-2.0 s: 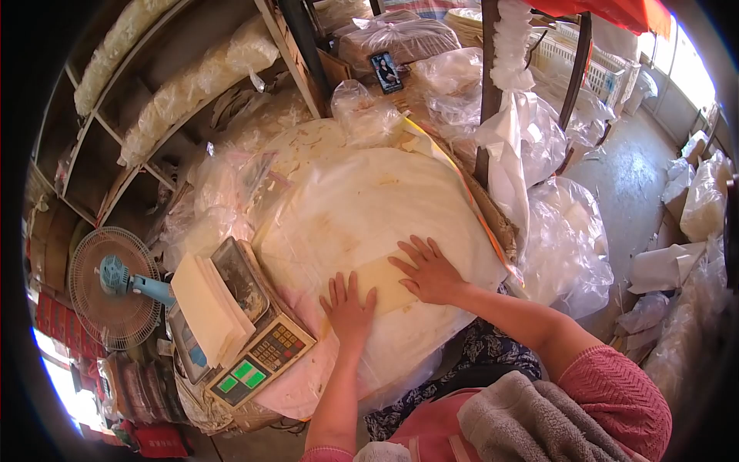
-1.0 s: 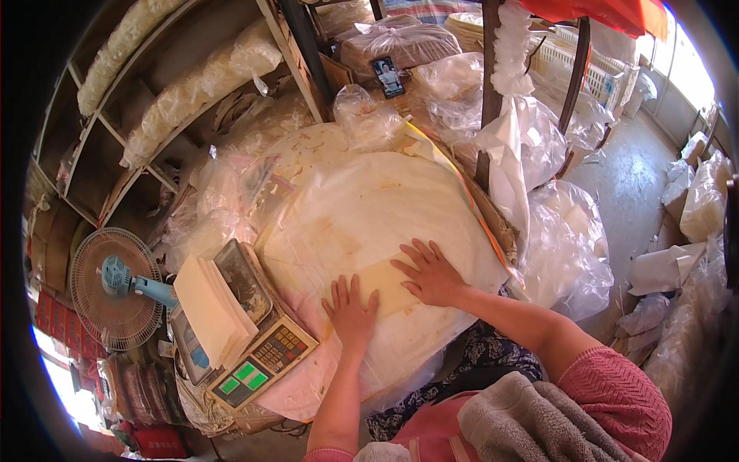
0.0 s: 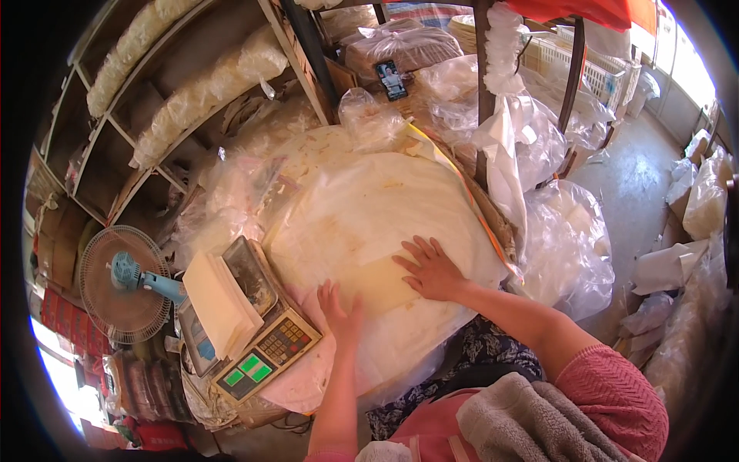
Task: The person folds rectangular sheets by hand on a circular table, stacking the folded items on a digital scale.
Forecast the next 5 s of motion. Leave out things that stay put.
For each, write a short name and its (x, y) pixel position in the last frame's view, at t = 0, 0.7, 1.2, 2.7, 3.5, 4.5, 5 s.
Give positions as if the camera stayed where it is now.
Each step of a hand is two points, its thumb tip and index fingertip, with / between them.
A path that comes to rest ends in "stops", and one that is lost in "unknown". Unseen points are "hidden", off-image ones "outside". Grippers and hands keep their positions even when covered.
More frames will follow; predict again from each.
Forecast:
pale yellow thin sheet: (379, 286) (255, 285) (216, 293) (220, 301) stops
large clear plastic bag of sheets: (566, 248) (566, 248) (566, 248) (566, 248) (566, 248) (550, 263) (549, 266)
left hand: (357, 297)/(336, 283) (268, 319)/(228, 299) (212, 311)/(199, 296) unknown
right hand: (408, 279)/(398, 256) (444, 323)/(436, 298) (470, 322)/(463, 305) outside (537, 310)/(529, 304) (542, 331)/(542, 333) (520, 305)/(521, 303)

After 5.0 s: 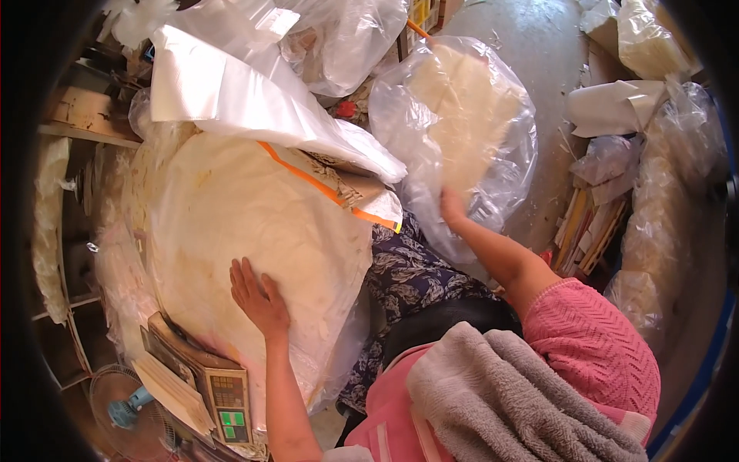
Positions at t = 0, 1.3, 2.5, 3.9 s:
pale yellow thin sheet: hidden (555, 148) (194, 337) (230, 289)
large clear plastic bag of sheets: (455, 141) (464, 173) stops
left hand: (265, 277)/(245, 259) (268, 269)/(248, 254) (217, 362)/(200, 341) (313, 376)/(309, 369)
right hand: (438, 200)/(438, 196) (604, 91)/(586, 76) (162, 282)/(159, 272) (283, 331)/(285, 323)

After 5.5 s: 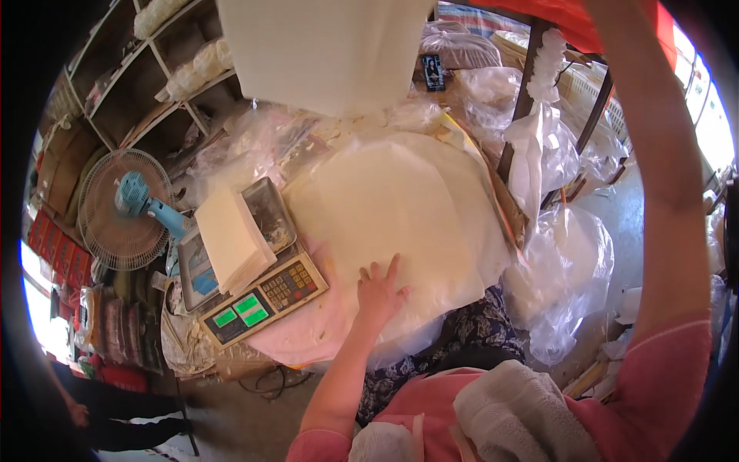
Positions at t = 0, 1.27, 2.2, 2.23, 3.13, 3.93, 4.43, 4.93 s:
pale yellow thin sheet: (323, 40) (385, 224) (372, 231) (359, 239) (383, 228) (392, 235) (315, 215) (227, 232)
pale yellow thin sheet: (393, 225) (393, 225) (393, 225) (393, 225) (393, 225) (393, 225) (393, 225) (401, 240)
left hand: (405, 288)/(390, 261) (358, 269)/(341, 250) (332, 273)/(311, 260) (319, 272)/(289, 260) (371, 290)/(366, 264) (381, 236)/(364, 216) (323, 254)/(278, 228) (229, 250)/(204, 227)
right hand: outside (444, 229)/(451, 222) (403, 260)/(379, 245) (407, 260)/(378, 246) (436, 272)/(423, 235) (413, 227)/(409, 206) (415, 300)/(404, 265) (463, 282)/(452, 283)

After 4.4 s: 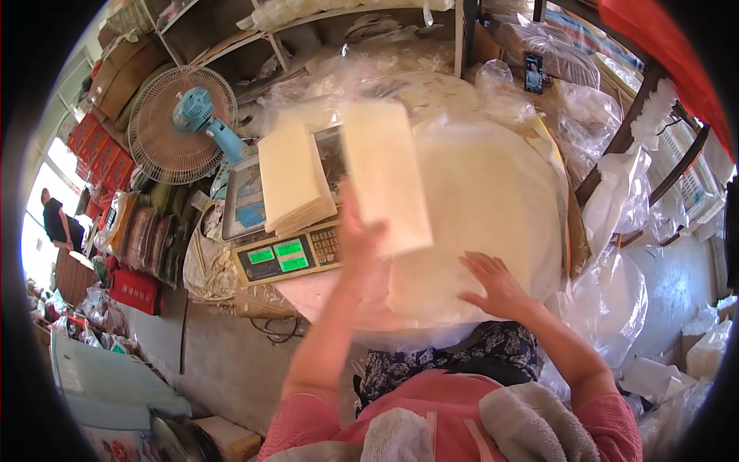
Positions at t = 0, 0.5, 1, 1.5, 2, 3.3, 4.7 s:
pale yellow thin sheet: (386, 177) (293, 168) (287, 171) stops
pale yellow thin sheet: (462, 231) (472, 229) (463, 225) (463, 214) (447, 219) (464, 226) (424, 232)
left hand: (389, 221)/(347, 179) (289, 189)/(268, 158) (447, 272)/(443, 239) (418, 266)/(423, 241) (390, 240)/(358, 213) (431, 220)/(413, 197) (421, 279)/(400, 230)
right hand: (464, 296)/(465, 257) (517, 294)/(506, 292) (482, 195)/(484, 192) (474, 242)/(479, 220) (489, 268)/(474, 246) (506, 231)/(514, 239) (444, 243)/(447, 215)

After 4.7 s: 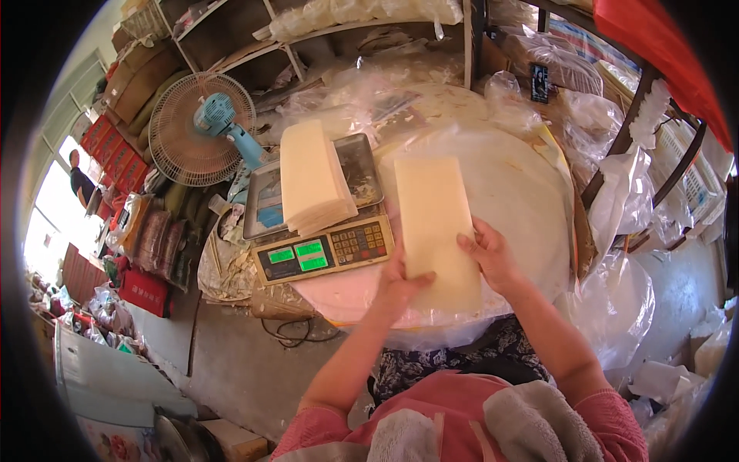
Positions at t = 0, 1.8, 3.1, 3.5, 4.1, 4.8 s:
pale yellow thin sheet: (438, 233) (313, 168) stops
large clear plastic bag of sheets: (608, 310) (589, 317) (600, 316) (602, 315) (597, 320) (604, 312)
left hand: (435, 276)/(415, 231) (452, 233)/(448, 216) (454, 241)/(452, 220) (456, 240)/(456, 219) unknown
right hand: (457, 242)/(459, 217) (548, 346)/(547, 344) (562, 346)/(555, 343) (561, 345)/(554, 342) (551, 352)/(550, 353) (569, 342)/(563, 342)

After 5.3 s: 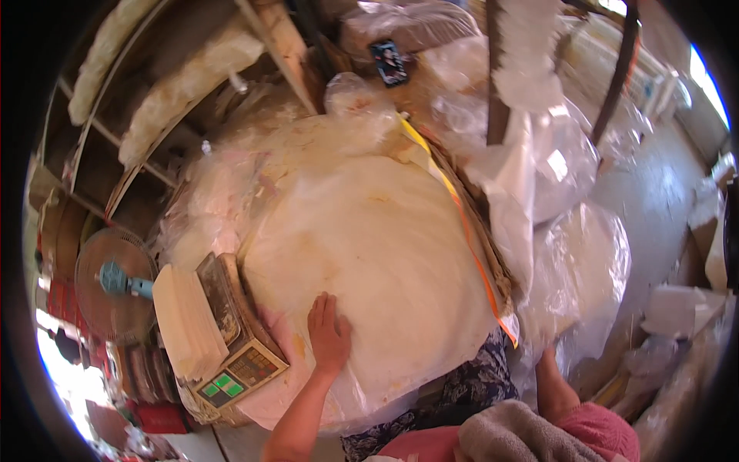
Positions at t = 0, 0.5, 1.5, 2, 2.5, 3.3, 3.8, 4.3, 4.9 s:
large clear plastic bag of sheets: (578, 281) (569, 280) (579, 276) (582, 277) (566, 270) (573, 280) (576, 274) (584, 276) (585, 275)
right hand: (547, 328)/(542, 324) (545, 336)/(538, 334) (546, 331)/(540, 336) (544, 319)/(549, 329) (545, 318)/(543, 322) (527, 339)/(527, 339) (541, 332)/(535, 327) (546, 330)/(541, 326) (547, 330)/(543, 328)

